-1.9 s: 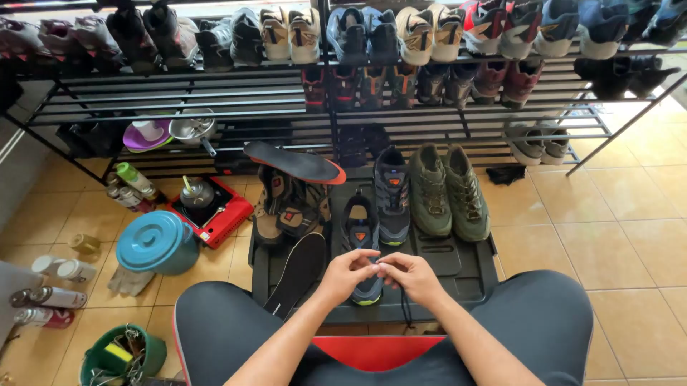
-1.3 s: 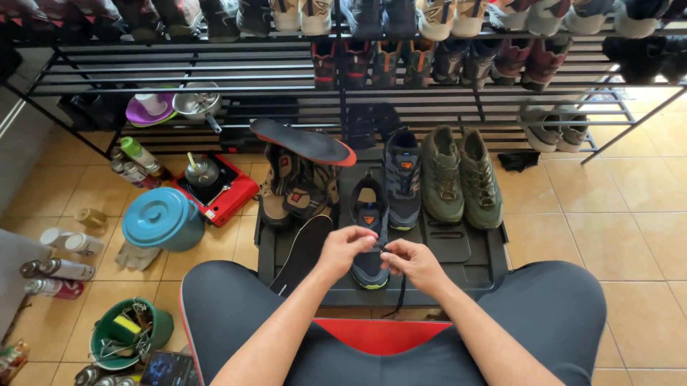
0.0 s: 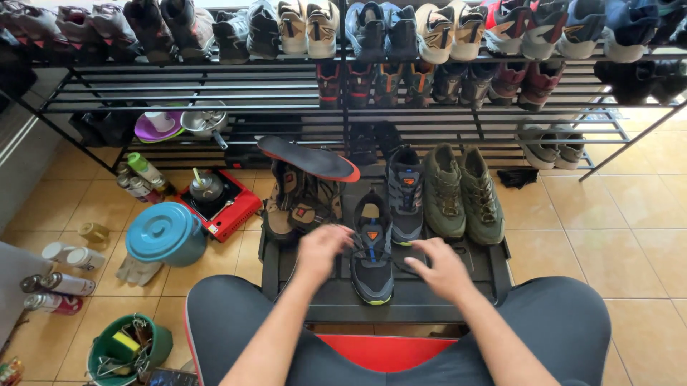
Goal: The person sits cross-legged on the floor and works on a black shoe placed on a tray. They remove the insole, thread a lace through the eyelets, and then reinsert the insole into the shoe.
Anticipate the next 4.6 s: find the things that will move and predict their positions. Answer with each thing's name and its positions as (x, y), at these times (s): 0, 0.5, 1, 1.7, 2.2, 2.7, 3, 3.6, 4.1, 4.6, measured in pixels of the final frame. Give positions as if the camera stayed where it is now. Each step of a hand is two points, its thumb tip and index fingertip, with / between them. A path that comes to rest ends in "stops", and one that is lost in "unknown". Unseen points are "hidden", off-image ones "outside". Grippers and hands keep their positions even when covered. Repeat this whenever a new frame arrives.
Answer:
black shoelace: (386, 254) (372, 255) (388, 262) (371, 263) (374, 263) (386, 262) (390, 266) (392, 264) (386, 266) (385, 262)
left hand: (346, 234)/(350, 232) (371, 249)/(364, 247) (348, 260)/(350, 259) (362, 265)/(359, 266) (366, 263)/(361, 264) (362, 267)/(360, 263) (368, 265)/(364, 262) (381, 257)/(378, 254) (380, 256)/(379, 254) (385, 260)/(383, 256)
right hand: (409, 259)/(410, 245) (375, 256)/(372, 253) (418, 246)/(417, 245) (373, 261)/(368, 258) (377, 259)/(369, 258) (395, 260)/(392, 257) (397, 262)/(395, 263) (394, 260)/(396, 248) (389, 264)/(391, 259) (386, 265)/(390, 261)

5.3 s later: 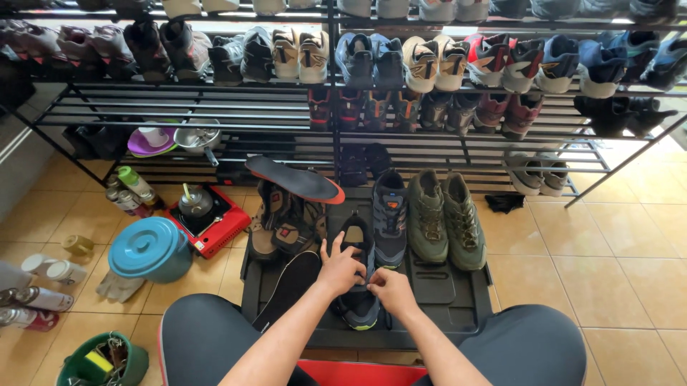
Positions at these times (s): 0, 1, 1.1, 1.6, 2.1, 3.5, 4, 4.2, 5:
black and gray sneaker with lime toe: (359, 272) (356, 274) (355, 275) (360, 292) (354, 300) (360, 297) stops
black shoelace: (366, 284) hidden hidden (388, 325) hidden (361, 287) stops
left hand: (366, 283)/(364, 279) (359, 273)/(355, 270) (358, 278)/(353, 275) (360, 281)/(355, 284) (362, 279)/(358, 282) (361, 282)/(362, 282) (359, 282)/(360, 281) (358, 280)/(360, 282) (372, 317)/(365, 273)
right hand: (369, 287)/(370, 282) (367, 279)/(373, 283) (366, 280)/(369, 281) (371, 294)/(378, 302) (360, 305)/(376, 308) (361, 288)/(361, 296) (360, 288)/(359, 292) stops

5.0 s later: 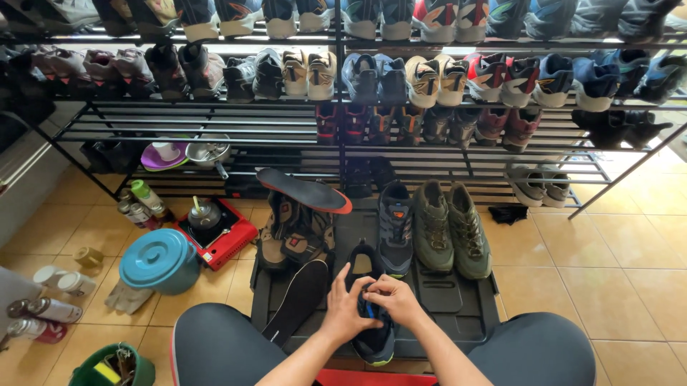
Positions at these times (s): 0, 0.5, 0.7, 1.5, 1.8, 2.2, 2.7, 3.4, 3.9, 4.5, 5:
black shoelace: (366, 295) (363, 292) (371, 286) (406, 279) (409, 318) (376, 305) (373, 300) (381, 282) (399, 301) stops
left hand: (380, 325)/(373, 281) (377, 319)/(373, 285) (373, 322)/(377, 299) (375, 321)/(376, 308) (377, 312)/(376, 303) (371, 308)/(373, 300) (372, 340)/(381, 309) (371, 324)/(362, 302) (372, 324)/(366, 322) (371, 319)/(365, 318) (377, 320)/(376, 322)
right hand: (365, 295)/(366, 297) (363, 292)/(359, 290) (375, 259)/(377, 263) (473, 206)/(477, 209) (434, 286)/(438, 277) (373, 308)/(381, 311) (378, 283)/(378, 293) (389, 276)/(389, 287) (396, 269)/(392, 278) stops

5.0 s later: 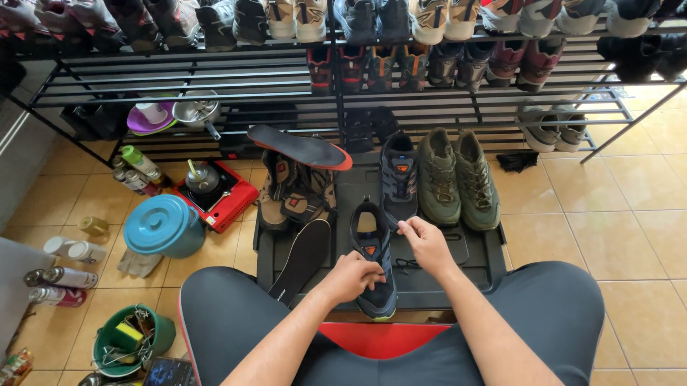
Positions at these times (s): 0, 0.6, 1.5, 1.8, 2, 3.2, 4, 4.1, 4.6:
black shoelace: (405, 261) (396, 260) (377, 259) (384, 268) (392, 261) (393, 260) (398, 251) (401, 251) (410, 265)
left hand: (381, 275)/(380, 277) (378, 302)/(385, 256) (374, 291)/(377, 242) (394, 289)/(353, 229) (385, 294)/(359, 226) (368, 263)/(373, 267) (301, 214)/(308, 221) (267, 204)/(275, 214) (277, 246)/(263, 245)
right hand: (403, 224)/(399, 234) (401, 219)/(395, 233) (382, 243)/(380, 256) (376, 247)/(377, 261) (403, 229)/(398, 243) (397, 231)/(391, 239) (464, 210)/(465, 227) (484, 201)/(479, 211) (494, 206)/(492, 197)

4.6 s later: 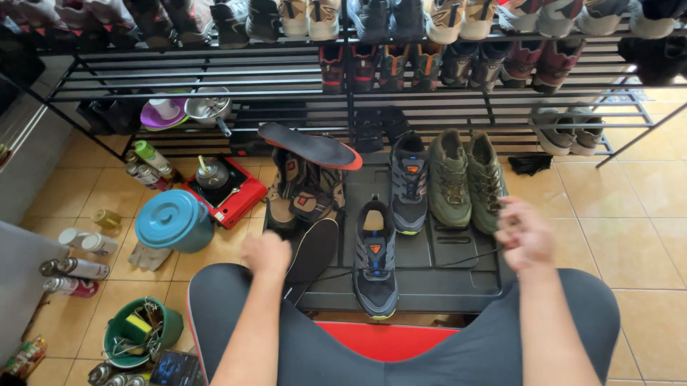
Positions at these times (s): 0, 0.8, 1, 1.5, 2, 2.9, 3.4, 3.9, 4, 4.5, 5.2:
black shoelace: (419, 267) (410, 279) (401, 265) (395, 269) (391, 269) (384, 263) (341, 271) (347, 269) (284, 282) (364, 245) (321, 229)
left hand: (286, 244)/(272, 243) (382, 255)/(389, 249) (388, 261)/(387, 252) (378, 262)/(381, 254) (383, 266)/(380, 263) (383, 266)/(379, 264) (328, 218)/(335, 224) (355, 235)/(357, 227) (383, 264)/(378, 255) (362, 235)/(360, 242) (264, 198)/(282, 192)
right hand: (507, 209)/(506, 200) (423, 255)/(425, 259) (413, 264)/(412, 253) (398, 268)/(401, 271) (393, 272)/(395, 276) (390, 269)/(389, 248) (404, 265)/(393, 260) (398, 266)/(395, 264) (397, 265)/(396, 263) (399, 268)/(398, 264) (384, 278)/(386, 275)

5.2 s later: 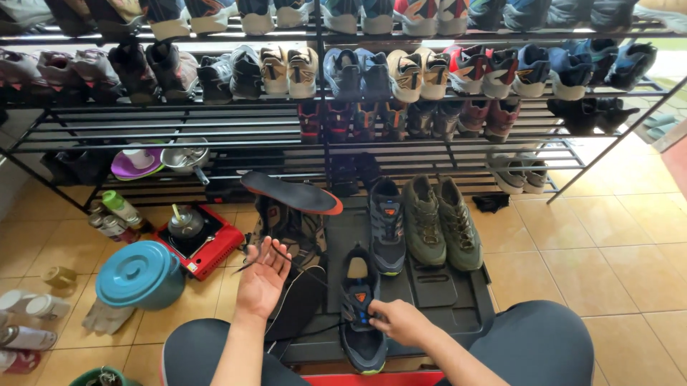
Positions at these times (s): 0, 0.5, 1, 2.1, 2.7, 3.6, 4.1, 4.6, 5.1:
black shoelace: (306, 276) (300, 295) (303, 299) (340, 303) (349, 314) (360, 309) (363, 313) (363, 314) (361, 303)
left hand: (250, 246)/(268, 240) (242, 246)/(236, 238) (253, 246)/(253, 246) (340, 290)/(336, 292) (347, 313)/(346, 310) (357, 309)/(354, 308) (358, 313)/(355, 314) (359, 314)/(356, 317) (353, 303)/(361, 298)
right hand: (371, 322)/(373, 319) (378, 321)/(375, 315) (371, 325)/(373, 326) (369, 320)/(366, 312) (369, 327)/(368, 317) (368, 311)/(365, 313) (369, 311)/(362, 310) (367, 312)/(361, 308) (366, 313)/(365, 313)

